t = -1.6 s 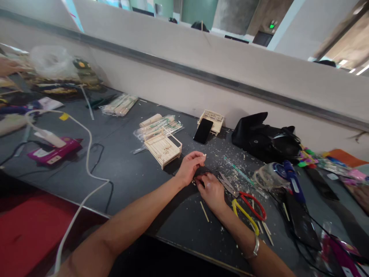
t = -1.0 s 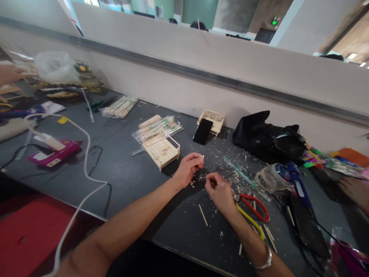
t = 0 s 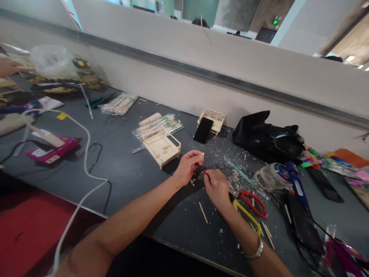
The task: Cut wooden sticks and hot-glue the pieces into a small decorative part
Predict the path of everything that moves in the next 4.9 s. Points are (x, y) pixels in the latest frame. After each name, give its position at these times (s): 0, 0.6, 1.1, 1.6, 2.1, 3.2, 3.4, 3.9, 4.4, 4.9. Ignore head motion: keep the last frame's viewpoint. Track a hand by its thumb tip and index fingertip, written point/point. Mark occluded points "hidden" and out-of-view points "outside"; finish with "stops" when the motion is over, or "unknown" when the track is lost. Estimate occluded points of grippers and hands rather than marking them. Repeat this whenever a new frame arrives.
blue hot glue gun: (295, 180) (295, 180) (295, 180) (295, 180) (295, 180) (295, 180) (295, 180) (291, 192) (328, 199) (241, 186)
small wooden ornament: (202, 154) (201, 152) (206, 158) (212, 164) (211, 165) (208, 159) (207, 159) (208, 161) (209, 160) (211, 165)
left hand: (205, 157)/(201, 157) (202, 155)/(199, 155) (209, 161)/(205, 161) (213, 167)/(210, 165) (213, 167)/(210, 165) (209, 162)/(206, 162) (208, 162)/(206, 162) (209, 162)/(207, 163) (210, 163)/(207, 163) (212, 167)/(210, 167)
right hand: (205, 174)/(198, 173) (197, 175)/(190, 173) (215, 165)/(213, 164) (213, 168)/(212, 167) (212, 169)/(212, 167) (278, 171)/(271, 178) (342, 182)/(324, 191) (300, 198)/(299, 183) (287, 196)/(275, 188) (236, 190)/(226, 197)

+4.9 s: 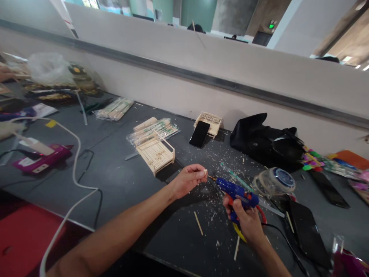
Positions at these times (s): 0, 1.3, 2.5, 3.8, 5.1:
blue hot glue gun: (238, 193) (242, 192) (284, 177) stops
small wooden ornament: (206, 172) (205, 171) (201, 163) (208, 174) (209, 177)
left hand: (206, 174)/(204, 174) (207, 174)/(204, 174) (201, 167)/(200, 167) (209, 177)/(206, 176) (211, 180)/(207, 178)
right hand: (232, 198)/(223, 205) (239, 197)/(229, 199) (306, 184)/(301, 175) (212, 176)/(211, 182) (211, 177)/(211, 184)

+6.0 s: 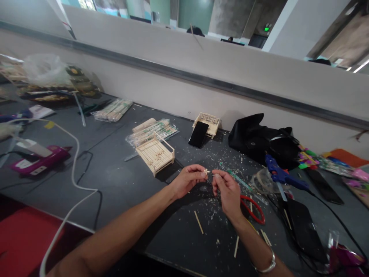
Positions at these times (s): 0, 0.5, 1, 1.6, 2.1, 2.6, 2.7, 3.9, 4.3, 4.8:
small wooden ornament: (206, 172) (208, 174) (210, 175) (211, 174) (209, 175) (209, 177) (209, 177) (197, 159) (197, 161) (198, 164)
left hand: (208, 175)/(205, 173) (209, 177)/(206, 174) (210, 175)/(208, 173) (207, 167)/(203, 174) (213, 178)/(208, 177) (213, 180)/(207, 180) (214, 181)/(207, 181) (199, 162)/(196, 164) (198, 164)/(195, 165) (199, 165)/(196, 167)
right hand: (214, 174)/(211, 174) (208, 177)/(206, 177) (210, 177)/(209, 180) (211, 177)/(211, 180) (209, 177)/(210, 182) (211, 176)/(210, 178) (211, 177)/(210, 179) (213, 175)/(216, 191) (298, 182)/(292, 162) (282, 180)/(280, 170)

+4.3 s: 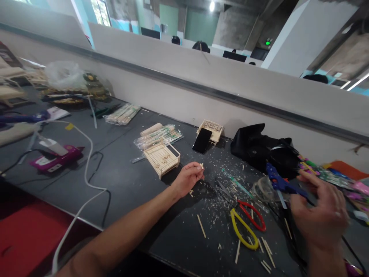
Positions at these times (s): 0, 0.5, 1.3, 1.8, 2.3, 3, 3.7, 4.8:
blue hot glue gun: (280, 182) (282, 183) (253, 192) (248, 184) (252, 224) (239, 183) (232, 196) (231, 197)
small wooden ornament: (201, 165) (202, 168) (201, 166) (201, 166) (202, 168) (199, 167) (206, 175) (207, 177)
left hand: (203, 169)/(200, 170) (204, 170)/(200, 171) (203, 169)/(200, 169) (204, 169)/(200, 169) (204, 170)/(200, 171) (201, 168)/(198, 169) (207, 176)/(203, 177) (209, 178)/(204, 179)
right hand: (297, 190)/(291, 170) (282, 188)/(281, 178) (246, 181)/(241, 188) (249, 186)/(240, 181) (227, 197)/(215, 190) (235, 194)/(228, 191) (226, 198)/(218, 205) (225, 199)/(220, 213)

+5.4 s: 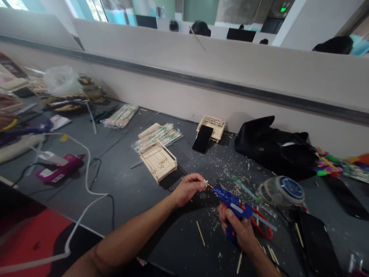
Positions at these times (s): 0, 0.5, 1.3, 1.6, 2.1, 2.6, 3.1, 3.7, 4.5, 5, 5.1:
blue hot glue gun: (232, 204) (273, 205) (294, 188) stops
small wooden ornament: (206, 183) (202, 176) (195, 168) (196, 169) (196, 170) (197, 170) (197, 170) (198, 172) (203, 178) stops
tiny cut wooden piece: hidden hidden hidden hidden hidden hidden hidden (198, 187) (211, 179) stops
left hand: (207, 186)/(203, 184) (204, 178)/(200, 179) (197, 170)/(193, 172) (198, 172)/(194, 174) (198, 172)/(195, 174) (198, 173)/(195, 174) (198, 173)/(196, 174) (200, 174)/(197, 176) (204, 180)/(201, 180) stops
right hand: (225, 208)/(224, 223) (252, 204)/(254, 201) (319, 200)/(318, 197) (203, 200)/(195, 199) (194, 196)/(190, 197) (195, 197)/(191, 200) (197, 193)/(193, 196) (200, 188)/(195, 189) (213, 176)/(212, 178) stops

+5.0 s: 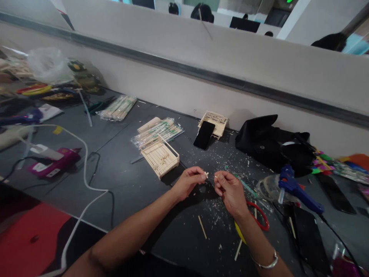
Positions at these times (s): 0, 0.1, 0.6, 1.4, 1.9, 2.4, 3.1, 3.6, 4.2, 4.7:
left hand: (207, 177)/(204, 177) (208, 177)/(204, 177) (211, 181)/(206, 181) (211, 183)/(207, 183) (211, 184)/(207, 183) (211, 179)/(206, 179) (212, 181)/(206, 180) stops
right hand: (217, 174)/(215, 175) (216, 174)/(214, 175) (210, 178)/(216, 178) (209, 179)/(215, 180) (215, 175)/(215, 177) (210, 179)/(211, 181) stops

